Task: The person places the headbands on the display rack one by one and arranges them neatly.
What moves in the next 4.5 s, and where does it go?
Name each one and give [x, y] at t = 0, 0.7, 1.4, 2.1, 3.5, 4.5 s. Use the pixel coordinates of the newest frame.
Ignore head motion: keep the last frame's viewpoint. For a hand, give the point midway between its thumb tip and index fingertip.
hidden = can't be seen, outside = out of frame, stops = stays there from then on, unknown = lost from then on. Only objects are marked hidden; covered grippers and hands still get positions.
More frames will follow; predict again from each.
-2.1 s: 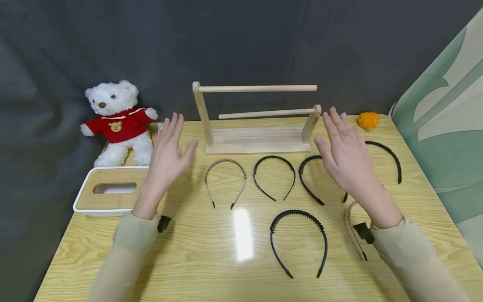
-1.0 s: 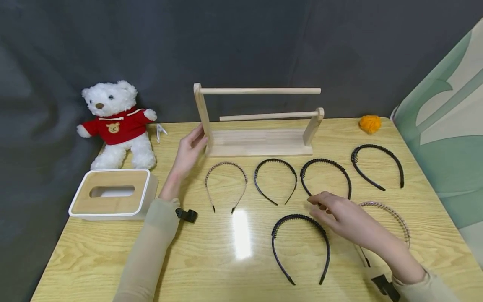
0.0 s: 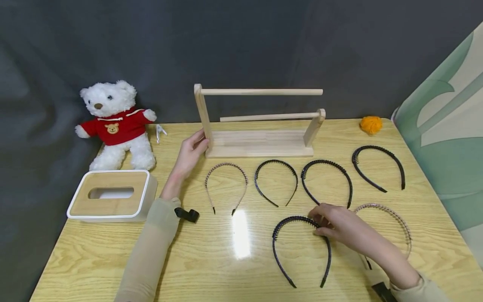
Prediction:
navy blue toothed headband: [301, 247] [301, 246] [301, 244] [300, 241] [299, 205] [310, 174]
right hand: [316, 226] [317, 226] [317, 223] [319, 221] [331, 199] [341, 173]

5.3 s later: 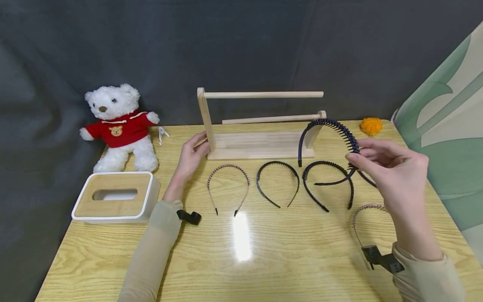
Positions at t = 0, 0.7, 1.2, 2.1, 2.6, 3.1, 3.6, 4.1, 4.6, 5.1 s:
navy blue toothed headband: [328, 150] [335, 130] [340, 116] [333, 103] [325, 98] [313, 94] [302, 94] [289, 94] [273, 95] [259, 97]
right hand: [358, 150] [365, 131] [369, 116] [357, 102] [348, 95] [334, 92] [320, 92] [304, 93] [285, 95] [269, 97]

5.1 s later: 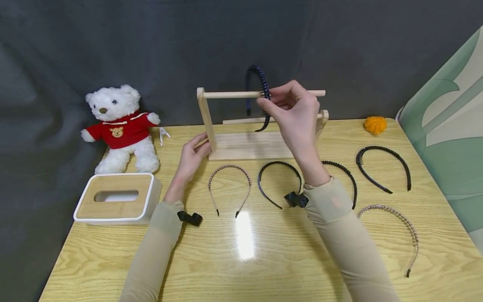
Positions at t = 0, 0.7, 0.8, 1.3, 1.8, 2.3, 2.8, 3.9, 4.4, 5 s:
navy blue toothed headband: [259, 96] [244, 99] [242, 99] [232, 101] [223, 103] [216, 104] [216, 108] [215, 116] stops
right hand: [269, 97] [252, 100] [250, 100] [237, 102] [227, 102] [221, 104] [220, 105] [243, 105] [261, 110] [292, 117]

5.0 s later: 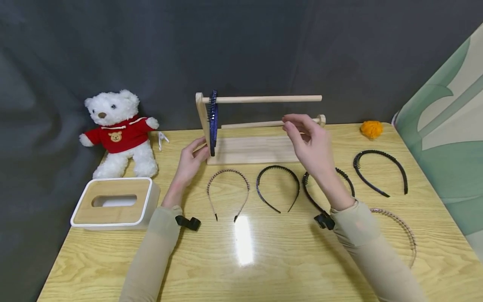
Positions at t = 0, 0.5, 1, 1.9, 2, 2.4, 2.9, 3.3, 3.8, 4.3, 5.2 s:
right hand: [289, 121] [310, 129] [326, 139] [353, 157] [357, 160] [372, 176] [382, 194] [386, 208] [389, 215] [393, 220] [398, 217]

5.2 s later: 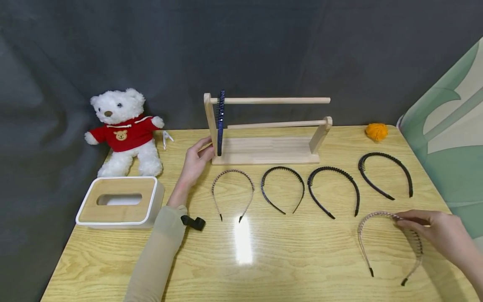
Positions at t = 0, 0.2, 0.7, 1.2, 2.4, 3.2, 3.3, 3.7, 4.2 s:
large pink wavy headband: [390, 244] [390, 244] [391, 244] [393, 244] [382, 212] [366, 182] [366, 180] [364, 167] [362, 155]
right hand: [403, 220] [406, 219] [410, 221] [415, 221] [414, 194] [397, 172] [397, 170] [397, 158] [396, 147]

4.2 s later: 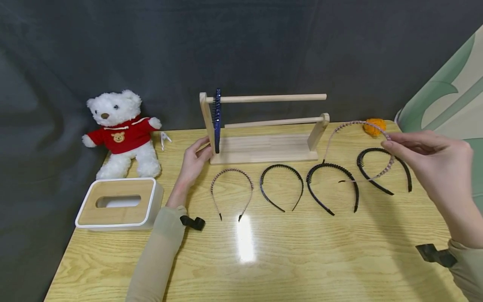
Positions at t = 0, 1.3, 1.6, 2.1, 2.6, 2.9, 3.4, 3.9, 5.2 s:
large pink wavy headband: [359, 151] [353, 120] [350, 115] [345, 107] [340, 105] [336, 102] [329, 99] [319, 98] [282, 101]
right hand: [393, 143] [385, 109] [381, 103] [376, 95] [369, 92] [365, 89] [356, 87] [344, 85] [296, 89]

